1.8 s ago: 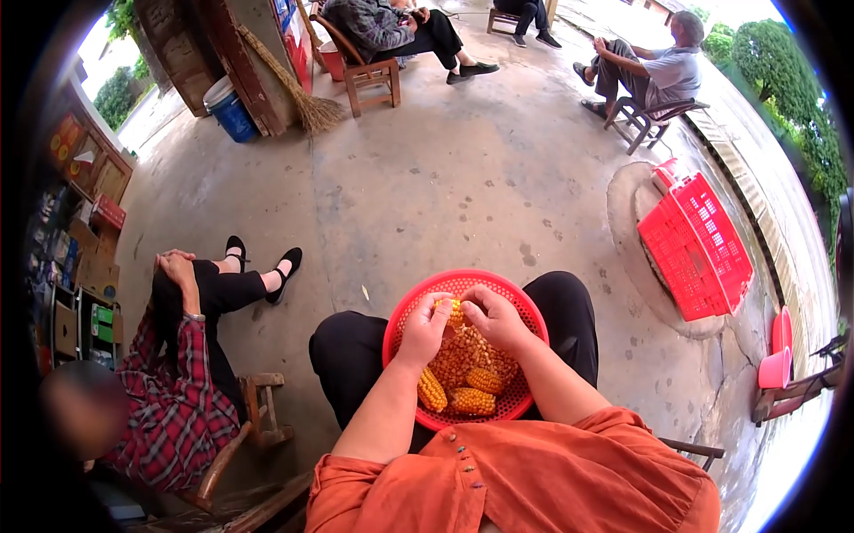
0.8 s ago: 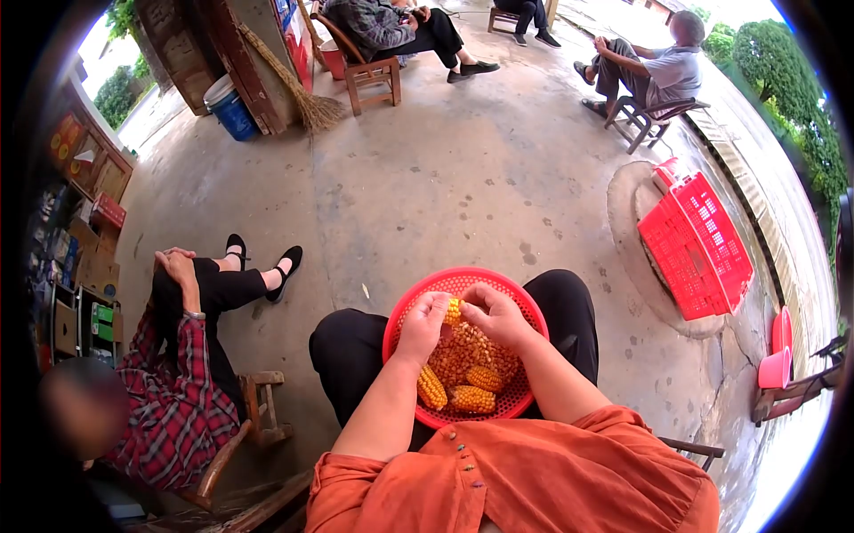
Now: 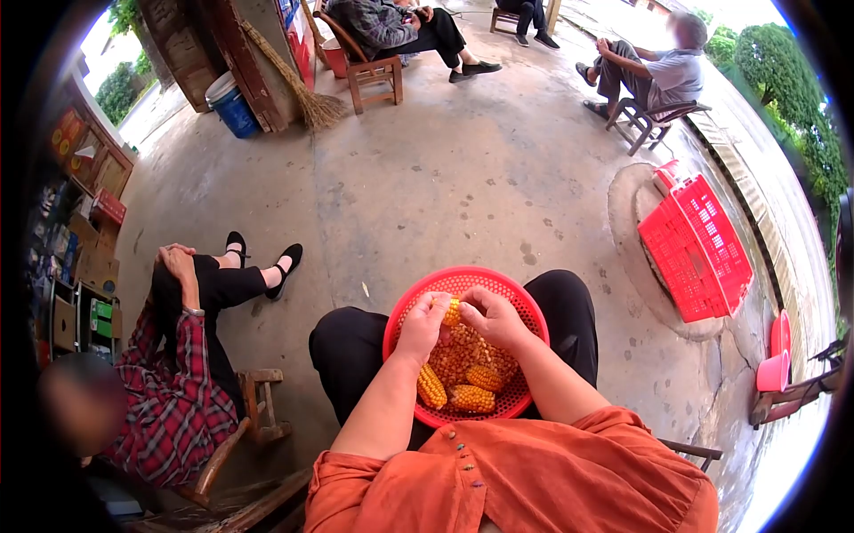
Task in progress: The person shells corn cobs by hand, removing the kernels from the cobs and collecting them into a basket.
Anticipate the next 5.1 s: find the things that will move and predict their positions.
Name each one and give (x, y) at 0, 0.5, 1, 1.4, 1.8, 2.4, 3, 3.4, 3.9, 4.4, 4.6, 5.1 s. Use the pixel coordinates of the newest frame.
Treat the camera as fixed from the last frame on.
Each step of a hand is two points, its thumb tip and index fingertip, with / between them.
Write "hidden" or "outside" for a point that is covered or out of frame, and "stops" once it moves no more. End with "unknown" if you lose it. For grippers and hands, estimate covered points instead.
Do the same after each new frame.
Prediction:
left hand: (444, 295)/(451, 299) (446, 296)/(455, 300) (441, 296)/(452, 300) (445, 297)/(453, 302) (439, 293)/(449, 302) (439, 293)/(451, 302) (434, 291)/(449, 296) (431, 292)/(443, 296) (441, 298)/(449, 301) (449, 301)/(456, 303) (459, 308)/(464, 307) (461, 305)/(468, 307)

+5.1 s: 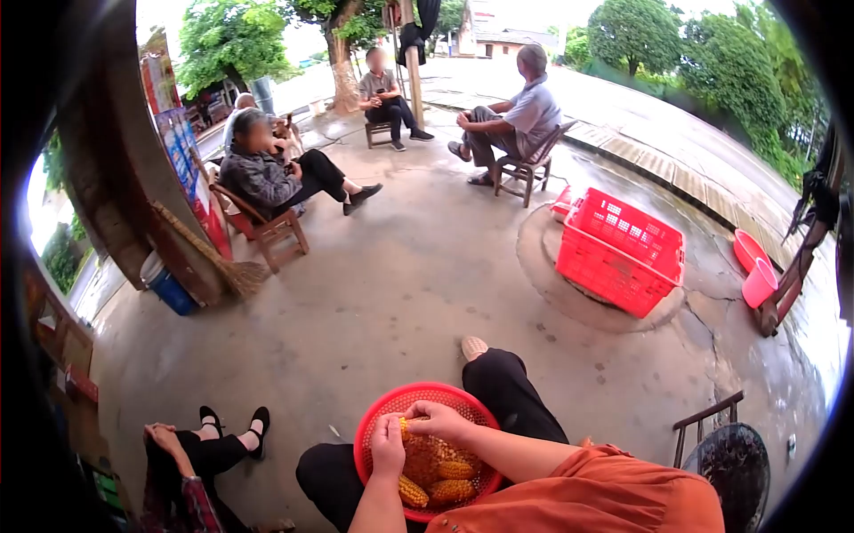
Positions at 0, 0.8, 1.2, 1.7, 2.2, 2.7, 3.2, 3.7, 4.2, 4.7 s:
left hand: (393, 418)/(402, 418) (388, 421)/(386, 414) (394, 422)/(392, 414) (390, 422)/(391, 418) (377, 414)/(385, 413) (393, 419)/(391, 417) stops

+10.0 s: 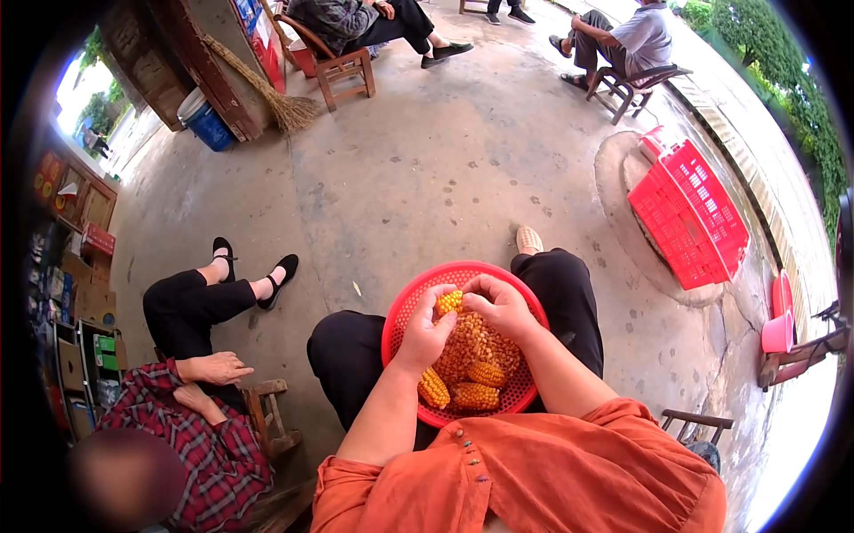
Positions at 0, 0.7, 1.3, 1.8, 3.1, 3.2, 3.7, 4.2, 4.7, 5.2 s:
right hand: (468, 297)/(465, 294) (464, 300)/(462, 291) (467, 298)/(464, 289) (467, 299)/(464, 292) (464, 319)/(463, 312) (464, 321)/(464, 311) (467, 315)/(468, 306) (470, 316)/(468, 309) (466, 302)/(469, 294) (471, 306)/(469, 297)

